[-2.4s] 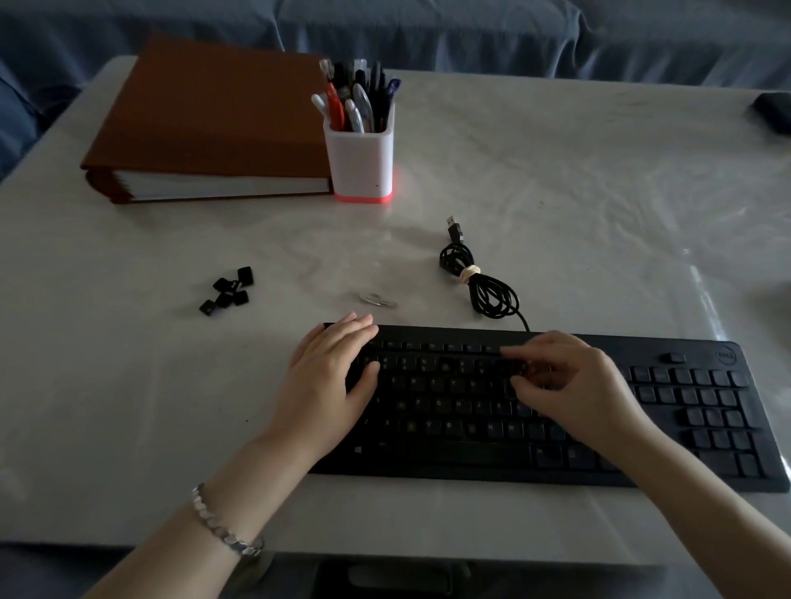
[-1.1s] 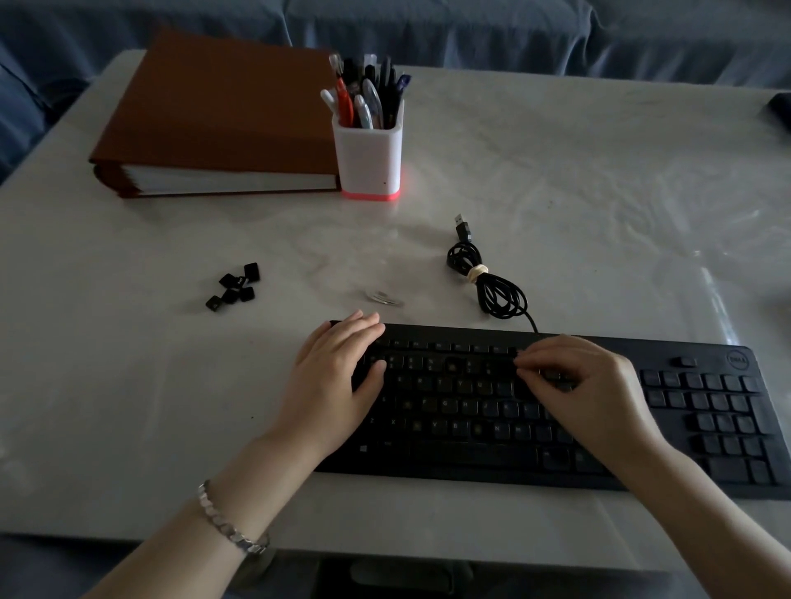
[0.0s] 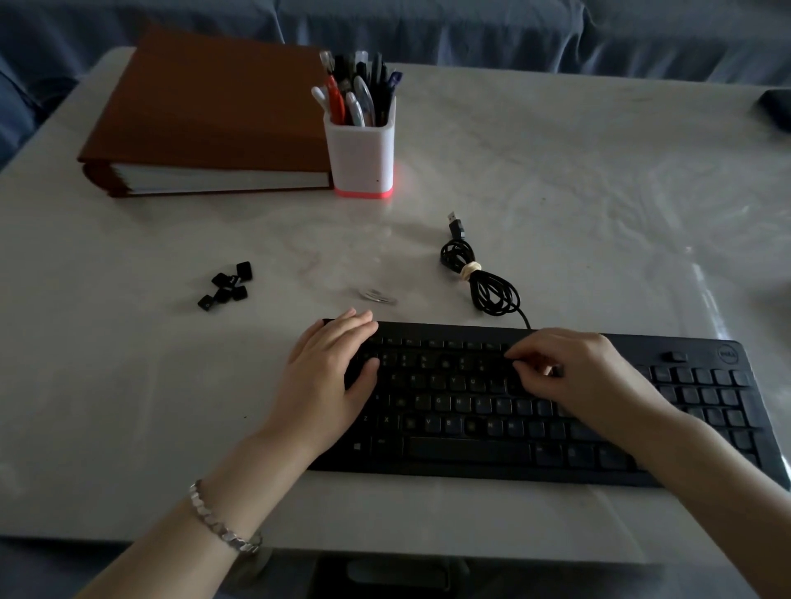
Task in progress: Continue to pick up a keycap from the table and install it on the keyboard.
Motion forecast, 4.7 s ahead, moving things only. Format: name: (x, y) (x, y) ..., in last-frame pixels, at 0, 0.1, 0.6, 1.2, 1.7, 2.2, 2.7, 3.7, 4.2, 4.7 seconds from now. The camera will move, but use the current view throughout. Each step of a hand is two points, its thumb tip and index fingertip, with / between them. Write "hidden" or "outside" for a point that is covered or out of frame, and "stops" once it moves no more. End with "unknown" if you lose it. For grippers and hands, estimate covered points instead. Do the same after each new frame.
right hand: (515, 370)/(502, 362) (507, 372)/(495, 367) (510, 380)/(497, 363) (502, 375)/(498, 358) (502, 377)/(493, 366) (497, 369)/(498, 356) (509, 377)/(493, 358) (508, 377)/(496, 370) (526, 390)/(502, 365) (510, 376)/(500, 363)

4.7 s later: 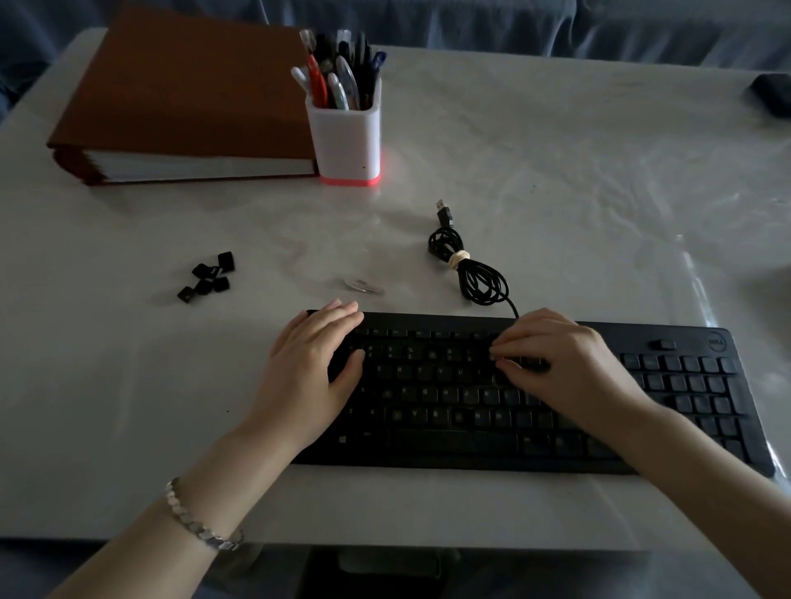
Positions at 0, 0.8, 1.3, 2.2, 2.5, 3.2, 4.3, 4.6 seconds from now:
black keycap: (203, 287) (203, 287) (203, 287) (203, 287) (179, 299) (270, 316) (428, 376) (434, 364)
black keycap: (201, 272) (201, 272) (201, 272) (201, 272) (212, 280) (353, 305) hidden hidden
black keycap: (214, 272) (214, 272) (214, 272) (214, 272) (223, 282) (376, 325) (490, 377) (491, 366)
left hand: (363, 347)/(363, 312) (363, 346)/(363, 314) (363, 347)/(363, 315) (199, 305)/(189, 310) (196, 300)/(188, 308) (286, 338)/(269, 311) (428, 389)/(437, 363) (430, 373)/(432, 331)
right hand: (498, 366)/(488, 353) (503, 360)/(491, 357) (518, 381)/(491, 356) (211, 286)/(205, 242) (211, 284)/(206, 277) (355, 303)/(335, 315) (431, 391)/(421, 362) (432, 378)/(413, 349)

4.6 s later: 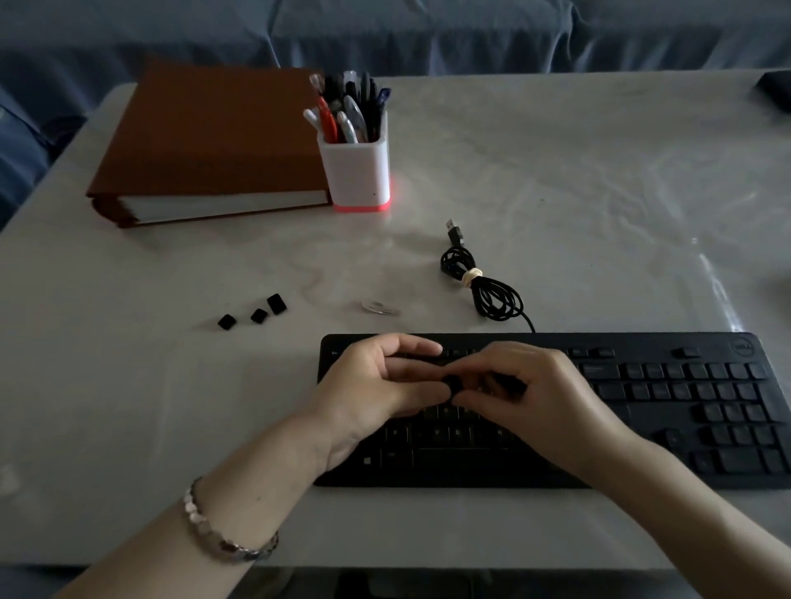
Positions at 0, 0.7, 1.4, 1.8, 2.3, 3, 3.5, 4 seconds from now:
black keycap: (452, 384) (415, 413) (411, 414) hidden hidden hidden hidden hidden
black keycap: hidden hidden hidden hidden (476, 379) (468, 380) (457, 386) (475, 404)
left hand: (449, 393)/(448, 352) (361, 386)/(329, 334) (406, 403)/(338, 328) (414, 394)/(345, 312) (411, 391)/(355, 311) (469, 396)/(472, 354) (477, 396)/(464, 370) (481, 414)/(503, 376)
right hand: (451, 399)/(431, 370) (400, 410)/(393, 386) (403, 407)/(389, 384) (490, 374)/(465, 352) (472, 381)/(456, 363) (486, 389)/(442, 353) (489, 403)/(461, 391) (486, 411)/(472, 395)

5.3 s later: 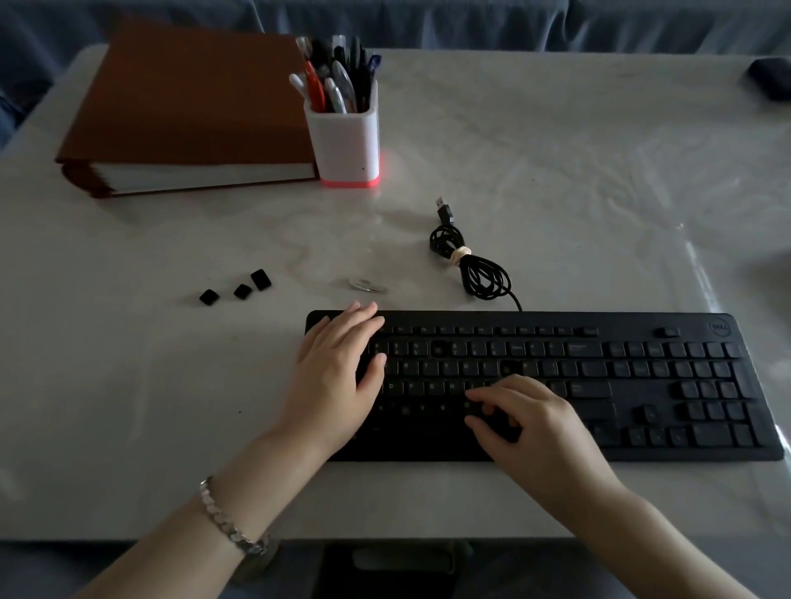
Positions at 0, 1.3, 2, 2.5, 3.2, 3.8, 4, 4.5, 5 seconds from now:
black keycap: (473, 406) (515, 368) hidden hidden hidden hidden hidden hidden hidden
black keycap: hidden hidden hidden (500, 352) (515, 339) (514, 334) (521, 323) (470, 335) (458, 345)
right hand: (468, 424)/(462, 399) (520, 377)/(520, 368) (529, 376)/(502, 356) (504, 339)/(475, 329) (526, 376)/(497, 329) (514, 335)/(498, 328) (515, 326)/(508, 319) (455, 343)/(450, 308) (448, 353)/(433, 323)

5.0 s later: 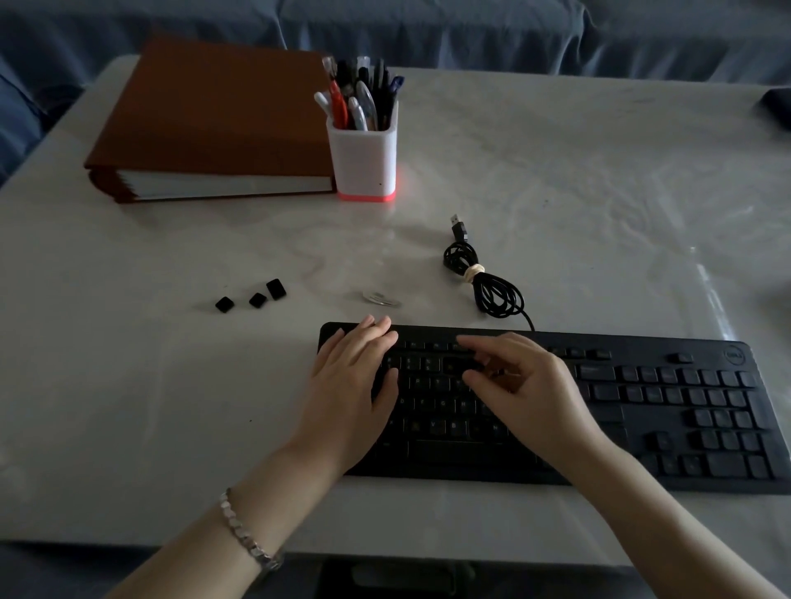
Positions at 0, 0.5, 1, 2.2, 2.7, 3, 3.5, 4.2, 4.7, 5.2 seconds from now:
black keycap: (471, 363) (475, 351) (473, 356) (450, 363) (447, 364) hidden hidden hidden hidden hidden
black keycap: (224, 304) (224, 304) (224, 304) (224, 304) (224, 304) (224, 304) (224, 304) (222, 329) (271, 341) (391, 369)
black keycap: (257, 300) (257, 300) (257, 300) (257, 300) (257, 300) (257, 300) (257, 300) (306, 298) (352, 295) (453, 374)
black keycap: (276, 289) (276, 289) (276, 289) (276, 289) (276, 289) (276, 289) (276, 289) (330, 301) (380, 312) (471, 390)
left hand: (394, 363)/(397, 335) (394, 365)/(396, 335) (395, 365)/(397, 338) (391, 366)/(393, 337) (393, 365)/(395, 338) (394, 366)/(393, 337) (230, 311)/(220, 281) (225, 328)/(229, 323) (286, 342)/(285, 328) (415, 384)/(401, 354)
right hand: (460, 370)/(447, 340) (469, 358)/(460, 335) (460, 366)/(463, 345) (447, 372)/(448, 347) (452, 374)/(454, 361) (455, 377)/(455, 354) (312, 304)/(297, 281) (291, 288)/(279, 292) (356, 294)/(343, 309) (449, 366)/(435, 392)

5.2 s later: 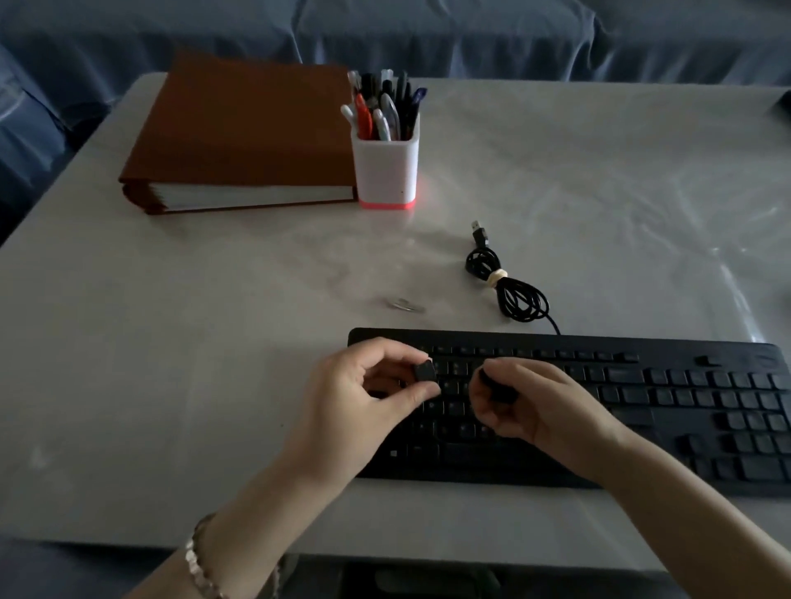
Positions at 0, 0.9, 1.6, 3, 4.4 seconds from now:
black keycap: (425, 372) (440, 421) (433, 421) (510, 427) hidden
black keycap: (487, 377) hidden hidden hidden (499, 391)
black keycap: (504, 393) (498, 417) (481, 421) hidden hidden
left hand: (450, 387)/(436, 357) (447, 438)/(448, 416) (436, 433)/(436, 414) (396, 393)/(376, 338) (425, 374)/(459, 386)
right hand: (481, 369)/(469, 395) (442, 419)/(443, 413) (424, 430)/(429, 413) (507, 433)/(496, 423) (508, 390)/(472, 375)

